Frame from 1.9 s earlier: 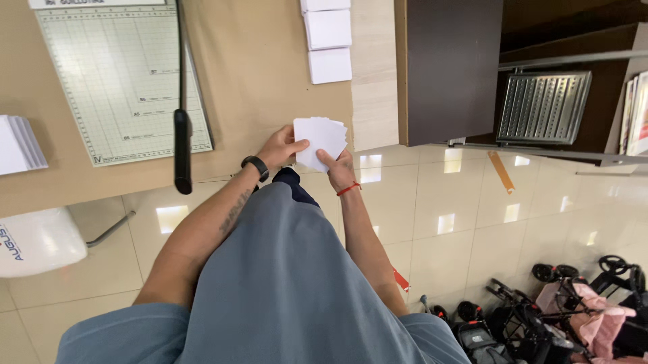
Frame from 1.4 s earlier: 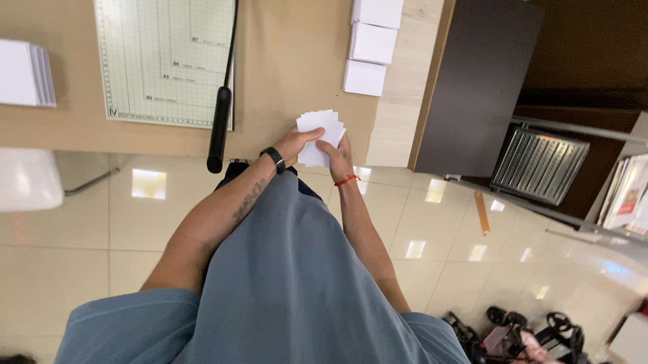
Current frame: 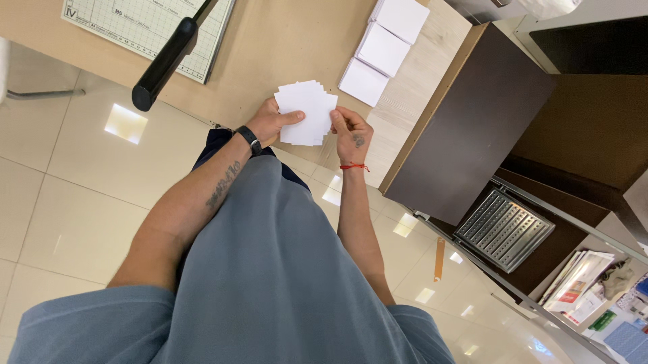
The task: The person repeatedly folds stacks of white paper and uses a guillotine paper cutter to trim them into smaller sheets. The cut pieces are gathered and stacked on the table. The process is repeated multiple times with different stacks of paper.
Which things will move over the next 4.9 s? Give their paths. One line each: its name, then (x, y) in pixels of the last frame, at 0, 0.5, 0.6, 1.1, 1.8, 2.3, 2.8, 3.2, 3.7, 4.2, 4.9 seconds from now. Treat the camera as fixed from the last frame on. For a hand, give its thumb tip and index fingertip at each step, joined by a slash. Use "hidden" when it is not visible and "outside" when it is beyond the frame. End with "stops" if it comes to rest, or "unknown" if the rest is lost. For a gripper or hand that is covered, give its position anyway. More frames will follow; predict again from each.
bunch of small white paper cards: (305, 112) (303, 112) (304, 111) (302, 113) (305, 98) (311, 105) (309, 125) (309, 115) (308, 107) stops
left hand: (308, 113)/(307, 101) (305, 110)/(304, 97) (304, 108)/(303, 94) (302, 106)/(299, 92) (298, 89)/(295, 82) (309, 100)/(306, 90) (301, 124)/(307, 110) (290, 107)/(297, 108) (293, 105)/(306, 95) (295, 103)/(295, 89) (297, 95)/(302, 92)
right hand: (332, 110)/(334, 105) (331, 109)/(332, 106) (329, 108)/(331, 106) (326, 113)/(327, 114) (332, 113)/(334, 115) (331, 112)/(332, 114) (317, 121)/(323, 111) (314, 117)/(319, 111) (311, 109)/(315, 97) (320, 99)/(313, 99) (321, 100)/(314, 100)

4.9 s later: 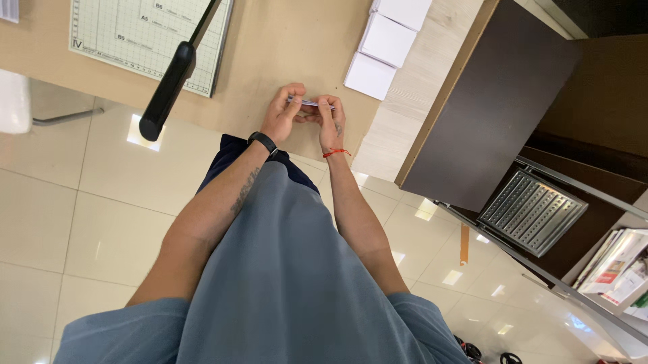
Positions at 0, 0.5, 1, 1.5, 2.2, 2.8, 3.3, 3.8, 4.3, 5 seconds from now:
bunch of small white paper cards: (310, 103) (307, 102) (308, 103) (302, 104) (358, 87) (368, 77) (376, 78) (376, 69) stops
left hand: (299, 94)/(304, 90) (297, 94)/(304, 95) (297, 104)/(308, 96) (293, 105)/(293, 97) (342, 82)/(341, 82) (357, 67)/(353, 65) (371, 57)/(366, 30) (370, 55)/(365, 45) (344, 83)/(338, 79) (256, 137)/(252, 130)
right hand: (324, 96)/(318, 96) (322, 95)/(315, 95) (309, 105)/(307, 94) (303, 109)/(306, 89) (374, 86)/(379, 88) (384, 78)/(388, 79) (400, 60)/(413, 54) (406, 58)/(418, 50) (400, 93)/(405, 89) (289, 142)/(289, 142)

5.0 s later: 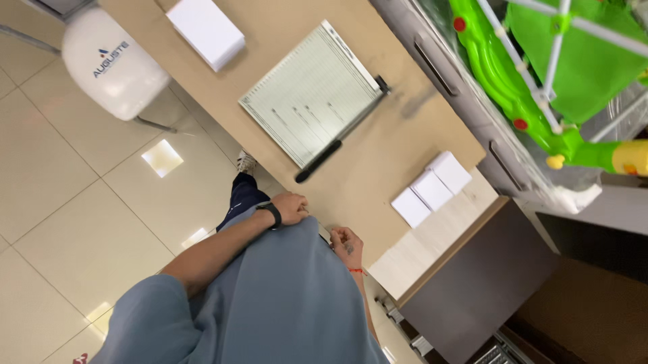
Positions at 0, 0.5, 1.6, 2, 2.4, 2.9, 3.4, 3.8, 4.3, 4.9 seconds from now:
thin batch of white paper sheets: (206, 30) (206, 30) (206, 30) (211, 20) (213, 23) (213, 24) (207, 13) (207, 17) (207, 16) (208, 26)
left hand: (309, 214)/(306, 207) (244, 145)/(249, 137) (158, 24)/(155, 2) (160, 25)/(161, 2) (161, 26)/outside (164, 27)/(166, 3) (161, 19)/(170, 2) (156, 23)/(165, 1) (159, 14)/outside (175, 11)/(179, 17)
right hand: (332, 230)/(331, 230) (264, 168)/(265, 169) (194, 44)/(205, 22) (196, 34)/(207, 16) (195, 43)/(210, 17) (193, 44)/(209, 22) (187, 35)/(205, 17) (187, 16)/(205, 17) (177, 21)/(205, 19) (180, 45)/(206, 18)

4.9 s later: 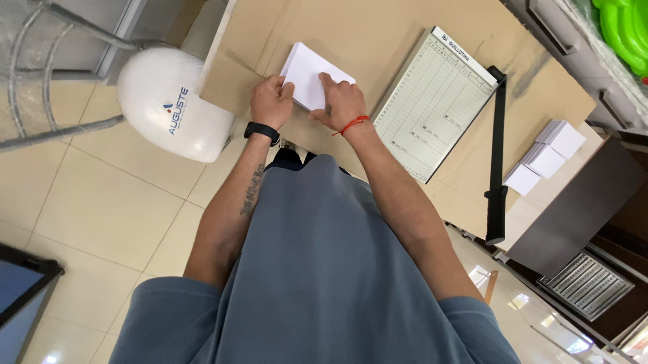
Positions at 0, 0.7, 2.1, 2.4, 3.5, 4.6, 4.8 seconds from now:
thin batch of white paper sheets: (317, 78) (371, 101) (416, 138) (426, 143) (487, 123) stops
left hand: (289, 82)/(290, 82) (340, 100)/(344, 100) (396, 125)/(389, 133) (404, 130)/(401, 138) (481, 122)/(492, 111) (484, 131)/(498, 112) (483, 132)/(499, 112)
right hand: (308, 119)/(322, 77) (392, 126)/(392, 121) (433, 165)/(432, 162) (443, 169)/(440, 167) (496, 144)/(492, 145) (504, 140)/(497, 142) (501, 141)/(495, 142)

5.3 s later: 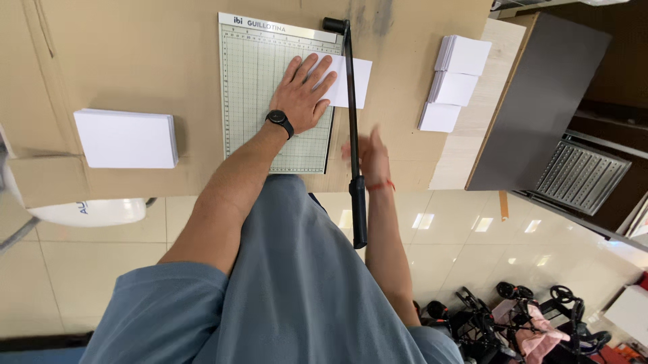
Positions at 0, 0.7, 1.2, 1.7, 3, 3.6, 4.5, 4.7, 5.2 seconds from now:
thin batch of white paper sheets: (333, 81) (331, 76) (345, 82) (347, 86) (357, 83) stops
black guillotine blade arm: (353, 136) (344, 129) (337, 120) (355, 126) stops
thin batch of white paper sheets: (125, 140) (125, 140) (125, 140) (125, 140) (125, 140) (125, 140) (125, 140) (107, 127) (106, 129)
left hand: (329, 101)/(336, 73) (332, 99)/(336, 71) (334, 100)/(341, 74) (337, 101)/(340, 74) (308, 164)/(306, 144) (138, 184)/(131, 169) (91, 177)/(64, 154) (90, 174)/(61, 151) (75, 174)/(77, 167)
right hand: (377, 126)/(348, 140) (333, 197)/(332, 208) (326, 184)/(327, 195) (377, 163)/(355, 180) (352, 148)/(356, 152) (151, 175)/(162, 168) (133, 168)/(117, 150) (132, 169)/(122, 151) (127, 168)/(120, 149)

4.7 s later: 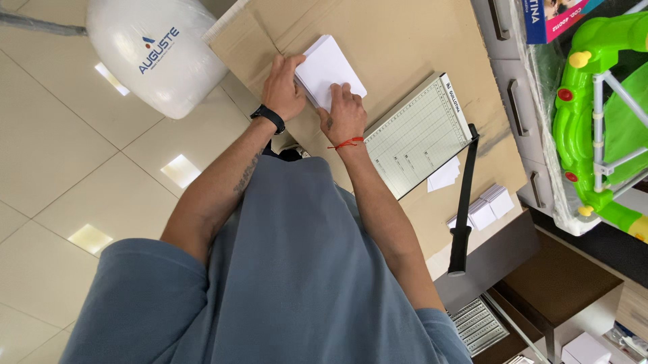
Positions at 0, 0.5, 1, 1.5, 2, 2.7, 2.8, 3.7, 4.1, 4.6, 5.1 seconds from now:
thin batch of white paper sheets: (330, 71) (335, 73) (330, 73) (329, 71) (329, 71) (331, 73) (331, 72) (331, 76) (334, 80) (367, 110) (368, 180)
left hand: (294, 87)/(303, 58) (307, 83)/(313, 80) (307, 85)/(314, 87) (309, 87)/(312, 90) (309, 86)/(314, 92) (313, 87)/(316, 91) (314, 88)/(316, 90) (309, 66)/(309, 71) (309, 72)/(311, 70) (351, 96)/(352, 97) (392, 175)/(388, 174)
right hand: (319, 109)/(335, 96) (317, 106)/(334, 93) (316, 104)/(335, 89) (316, 105)/(336, 85) (318, 103)/(337, 85) (321, 103)/(339, 84) (322, 103)/(339, 85) (318, 108)/(339, 84) (345, 107)/(355, 101) (389, 152)/(389, 150) (395, 197)/(399, 193)

